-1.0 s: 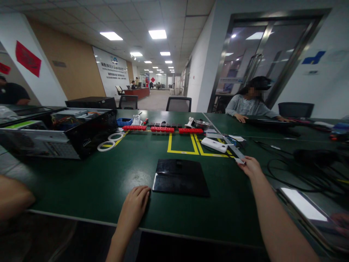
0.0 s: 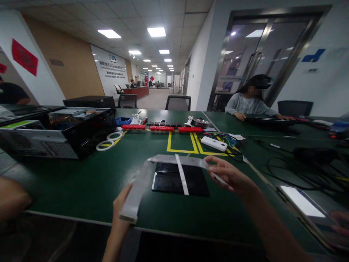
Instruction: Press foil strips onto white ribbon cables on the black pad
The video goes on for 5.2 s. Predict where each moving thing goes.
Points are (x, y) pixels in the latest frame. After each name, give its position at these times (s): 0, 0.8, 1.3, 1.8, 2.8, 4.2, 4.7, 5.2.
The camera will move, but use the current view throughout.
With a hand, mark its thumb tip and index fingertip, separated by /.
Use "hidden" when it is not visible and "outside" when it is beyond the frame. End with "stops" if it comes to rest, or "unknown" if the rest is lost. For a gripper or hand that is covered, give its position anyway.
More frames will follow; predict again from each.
white ribbon cable with foil strip: (177, 159) (178, 182) (179, 182) (178, 182) (177, 182) (220, 145) (214, 131) (179, 158)
left hand: (134, 188)/(138, 183) (174, 196)/(179, 181) (185, 205)/(183, 183) (185, 207)/(182, 184) (150, 189)/(153, 182) (142, 192)/(146, 187) (143, 192)/(147, 187) (140, 190)/(143, 186)
right hand: (209, 168)/(205, 161) (200, 184)/(199, 180) (200, 183)/(198, 180) (202, 184)/(199, 180) (201, 181)/(199, 177) (231, 154)/(236, 154) (226, 144)/(228, 142) (211, 162)/(204, 158)

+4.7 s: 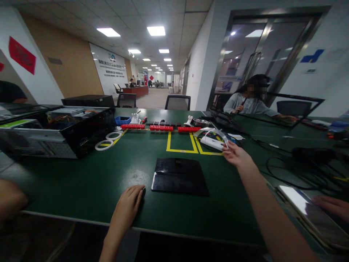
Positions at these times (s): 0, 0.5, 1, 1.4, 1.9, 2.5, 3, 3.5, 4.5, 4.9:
white ribbon cable with foil strip: (214, 131) (179, 157) (176, 180) (176, 179) (177, 181) (177, 180) (176, 180) (176, 181) (228, 126) (224, 138)
left hand: (142, 192)/(147, 187) (139, 190)/(143, 186) (142, 190)/(145, 184) (166, 192)/(168, 178) (182, 205)/(178, 181) (186, 209)/(183, 184) (172, 198)/(172, 179) (147, 194)/(150, 188) stops
right hand: (226, 144)/(228, 142) (211, 162)/(204, 158) (200, 183)/(198, 180) (200, 182)/(198, 179) (200, 183)/(197, 179) (200, 182)/(198, 179) (201, 183)/(198, 179) (200, 182)/(198, 179) (232, 142)/(237, 144) (232, 151)/(235, 151)

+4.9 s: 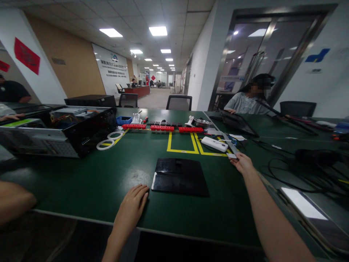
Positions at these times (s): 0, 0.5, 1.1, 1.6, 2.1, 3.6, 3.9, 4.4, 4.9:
white ribbon cable with foil strip: (225, 138) (224, 136) (184, 138) (178, 181) (177, 182) (177, 181) (181, 153) (228, 140) (226, 144)
left hand: (147, 194)/(150, 188) (147, 194)/(150, 188) (146, 195)/(150, 188) (143, 193)/(149, 188) (178, 200)/(177, 183) (145, 191)/(148, 184) stops
right hand: (233, 152)/(237, 152) (233, 151)/(235, 147) (215, 158)/(209, 151) (203, 183)/(200, 179) (200, 184)/(199, 181) (201, 179)/(198, 177) (208, 160)/(205, 157) (236, 149)/(240, 150) (235, 154)/(240, 155)

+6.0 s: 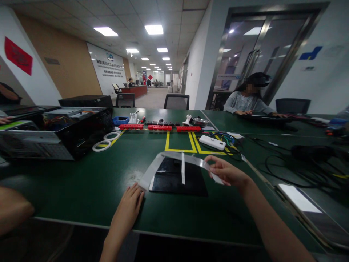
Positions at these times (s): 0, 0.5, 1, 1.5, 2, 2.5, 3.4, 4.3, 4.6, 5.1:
white ribbon cable with foil strip: (181, 156) (177, 180) (178, 181) (178, 181) (178, 182) (176, 181) (222, 142) (221, 142) (200, 135) (175, 177)
left hand: (143, 193)/(146, 186) (143, 191)/(147, 183) (184, 201)/(181, 180) (186, 206)/(181, 182) (183, 203)/(180, 180) (141, 192)/(144, 184) (141, 194)/(144, 185) unknown
right hand: (210, 170)/(205, 162) (204, 185)/(199, 179) (202, 186)/(199, 179) (201, 185)/(198, 180) (201, 185)/(200, 180) (201, 185)/(200, 180) (229, 152)/(235, 152) (228, 153)/(232, 150) (216, 155)/(215, 146) (207, 181)/(197, 173)

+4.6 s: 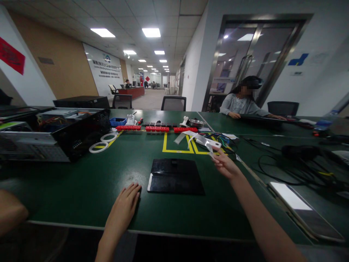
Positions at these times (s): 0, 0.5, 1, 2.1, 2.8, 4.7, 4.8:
white ribbon cable with foil strip: (196, 136) (173, 177) (172, 181) (174, 182) (172, 182) (218, 143) (219, 141)
left hand: (139, 194)/(142, 186) (137, 194)/(142, 186) (139, 192)/(142, 184) (181, 205)/(177, 184) (150, 188)/(153, 181) (140, 195)/(143, 186) (140, 195)/(143, 186)
right hand: (212, 155)/(211, 147) (203, 180)/(194, 173) (202, 185)/(195, 178) (200, 185)/(195, 180) (200, 186)/(196, 180) (226, 150)/(229, 150) (225, 150)/(228, 149)

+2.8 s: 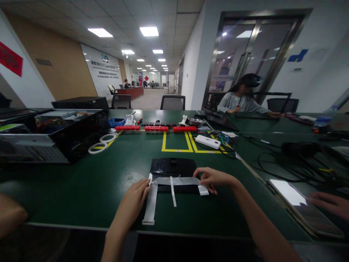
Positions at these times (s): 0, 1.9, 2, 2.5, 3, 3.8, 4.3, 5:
white ribbon cable with foil strip: (171, 181) (217, 141) (218, 140) (194, 128) (171, 183) (174, 181) stops
left hand: (149, 188)/(152, 181) (139, 195)/(142, 186) (140, 195)/(142, 186) (140, 195)/(142, 186) (135, 194)/(140, 187) (180, 204)/(176, 182) (182, 207)/(177, 184) (132, 192)/(133, 184)
right hand: (199, 184)/(195, 179) (225, 149)/(228, 148) (224, 148)/(227, 147) (213, 149)/(210, 141) (200, 181)/(192, 176) (199, 184)/(196, 178) stops

